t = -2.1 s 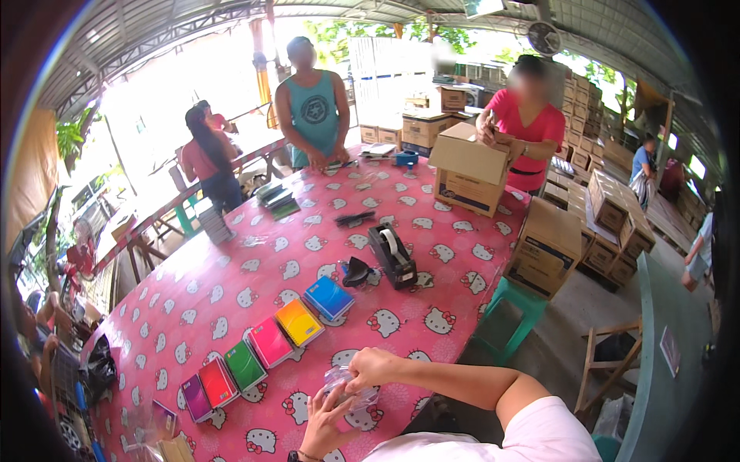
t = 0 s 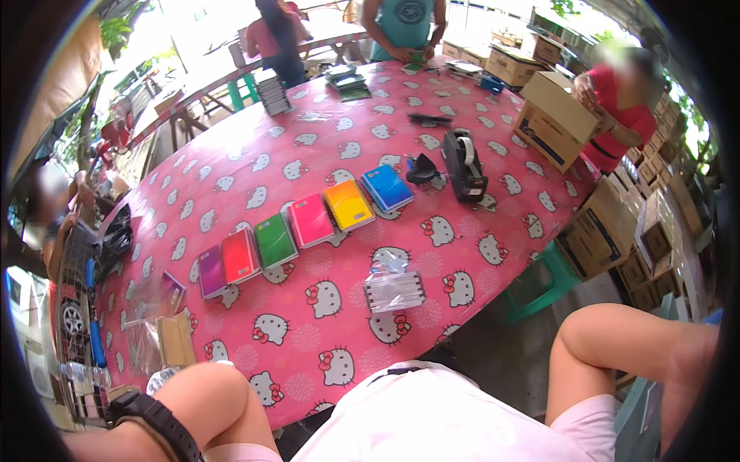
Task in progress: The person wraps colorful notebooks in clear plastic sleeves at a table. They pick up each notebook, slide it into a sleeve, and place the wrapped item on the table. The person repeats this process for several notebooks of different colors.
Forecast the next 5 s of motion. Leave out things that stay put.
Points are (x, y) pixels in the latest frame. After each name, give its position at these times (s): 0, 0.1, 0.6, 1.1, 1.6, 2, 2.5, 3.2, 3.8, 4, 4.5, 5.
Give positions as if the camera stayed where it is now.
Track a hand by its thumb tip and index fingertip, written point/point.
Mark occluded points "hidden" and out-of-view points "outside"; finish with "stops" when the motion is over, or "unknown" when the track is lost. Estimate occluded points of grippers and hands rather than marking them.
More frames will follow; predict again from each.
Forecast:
plastic-wrapped notebook bundle: (394, 290) (394, 290) (394, 290) (398, 291) (388, 296) (386, 297) (383, 300) (392, 297) (382, 299) (387, 297) stops
piece of clear tape: hidden hidden hidden hidden hidden hidden hidden hidden (463, 173) (474, 178) (392, 277) (390, 283)

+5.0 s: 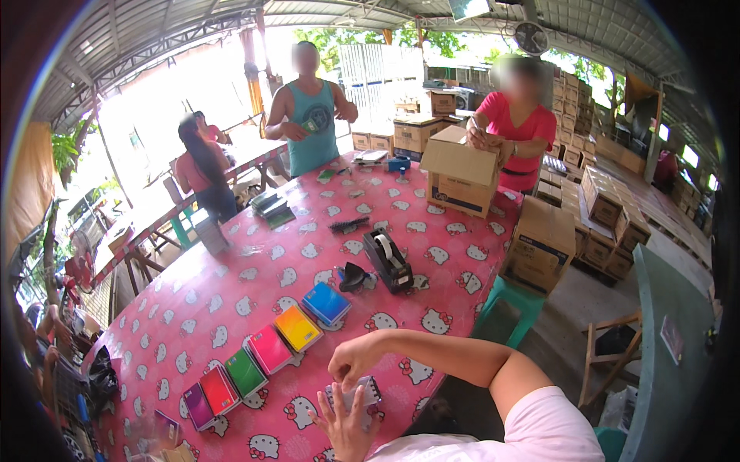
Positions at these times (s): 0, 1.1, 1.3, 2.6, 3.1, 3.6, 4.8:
plastic-wrapped notebook bundle: (353, 394) (357, 392) (353, 395) (353, 395) (353, 395) (353, 395) (385, 367)
left hand: (379, 419)/(362, 390) (379, 418)/(356, 388) (377, 417)/(356, 389) (351, 424)/(305, 386) unknown
right hand: (347, 395)/(349, 382) (358, 373)/(362, 362) (374, 374)/(357, 342) (638, 389)/(650, 378) unknown

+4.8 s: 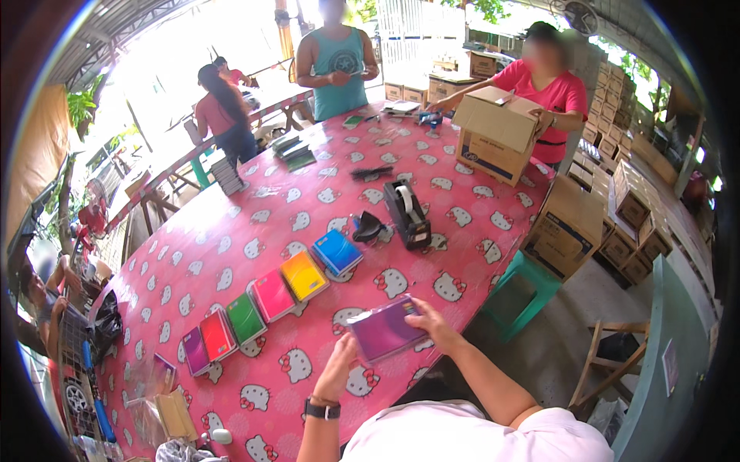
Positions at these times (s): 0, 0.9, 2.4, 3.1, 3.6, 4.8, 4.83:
clear plastic sleeve: hidden hidden (160, 404) (331, 355) (322, 340) (333, 347) (331, 347)
left hand: (348, 339)/(344, 327) (309, 412)/(300, 408) (182, 442)/(167, 448) (312, 357)/(300, 350) (310, 358)/(303, 352) (147, 418)/(146, 417) (156, 422)/(157, 423)
right hand: (411, 315)/(409, 301) (247, 373)/(242, 375) (137, 376)/(136, 376) (339, 329)/(343, 330) (343, 325)/(345, 325) (342, 369)/(332, 338) (342, 370)/(330, 339)

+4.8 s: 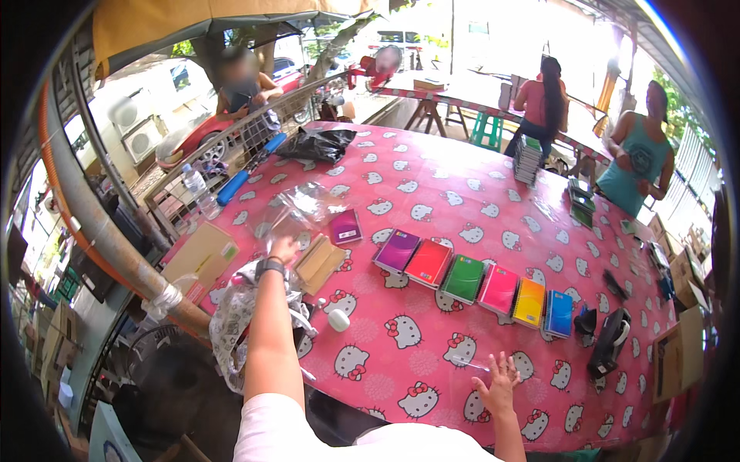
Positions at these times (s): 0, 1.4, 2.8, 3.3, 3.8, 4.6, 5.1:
clear plastic sleeve: (491, 364) (500, 347) stops
purple spiral notebooks: (397, 251) (394, 284) (465, 366) (463, 366) hidden hidden hidden
red spiral notebooks: (428, 262) (428, 262) (476, 380) (475, 378) (476, 382) (475, 356) (473, 356)
green spiral notebook: (464, 278) (464, 278) (464, 278) (464, 278) (474, 275) (478, 384) (477, 386)
left hand: (293, 239)/(292, 241) (387, 299)/(378, 266) (476, 370)/(469, 366) stops
right hand: (472, 383)/(493, 357) (418, 279)/(412, 273) (498, 338)/(506, 336) (492, 316)/(498, 304) (468, 277)/(465, 269) (484, 305)/(488, 289) (480, 303)/(488, 291)

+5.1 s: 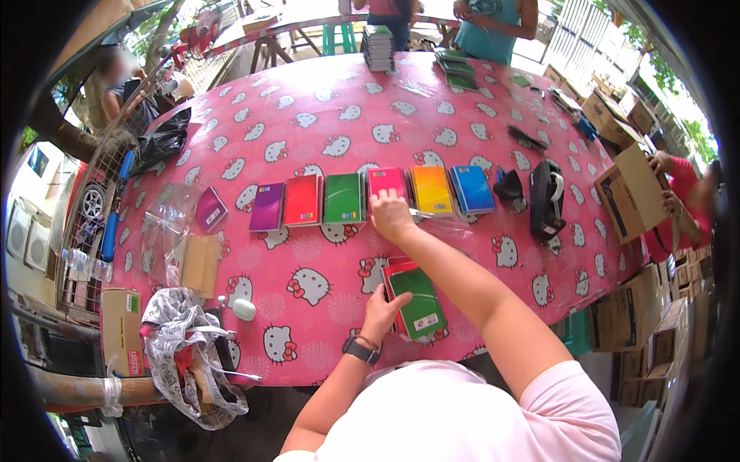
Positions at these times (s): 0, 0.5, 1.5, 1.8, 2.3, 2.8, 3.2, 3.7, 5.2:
pink spiral notebooks: (387, 188) (388, 187) (433, 238) (438, 283) (430, 295) (434, 320) (420, 284) (416, 291) (396, 299)
yellow spiral notebooks: (431, 189) (431, 189) (431, 189) (431, 189) (431, 189) (431, 189) (431, 189) (430, 191) (421, 286)
left hand: (407, 295)/(398, 286) (410, 294)/(401, 284) (400, 283)/(395, 280) (427, 308)/(411, 283) (426, 313)/(418, 284) (427, 313)/(419, 288) (425, 293)/(411, 274) (413, 287)/(401, 282) (410, 291)/(393, 279)
right hand: (375, 216)/(377, 200) (375, 209)/(377, 191) (444, 246)/(446, 229) (434, 307)/(440, 278) (428, 311)/(432, 280) (433, 315)/(435, 289) (457, 241)/(447, 223) (428, 182)/(448, 172) (442, 224)/(441, 223)

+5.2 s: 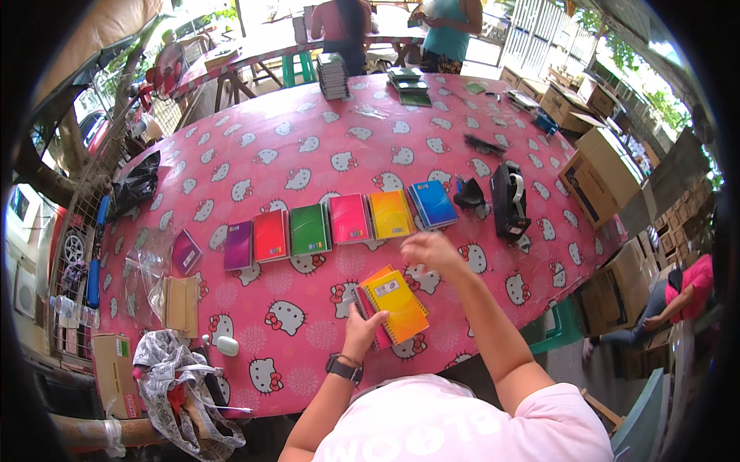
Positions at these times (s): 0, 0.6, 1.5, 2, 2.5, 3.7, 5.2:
clear plastic sleeve: (387, 263) (387, 263) (387, 263) (387, 263) (387, 263) (419, 279) (476, 276)
blue spiral notebook: (434, 203) (436, 200) (406, 287) (405, 316) (394, 315) (346, 321) (437, 281)
left hand: (385, 311)/(369, 301) (385, 314)/(370, 304) (369, 301)/(368, 300) (398, 327)/(376, 282) (393, 323)/(368, 284) (336, 318)/(330, 311) (427, 272)/(404, 269)
right hand: (408, 243)/(408, 242) (420, 210)/(439, 193) (408, 278)/(395, 268) (412, 323)/(413, 267) (393, 321)/(394, 279) (442, 311)/(446, 281) (485, 287)/(491, 278)

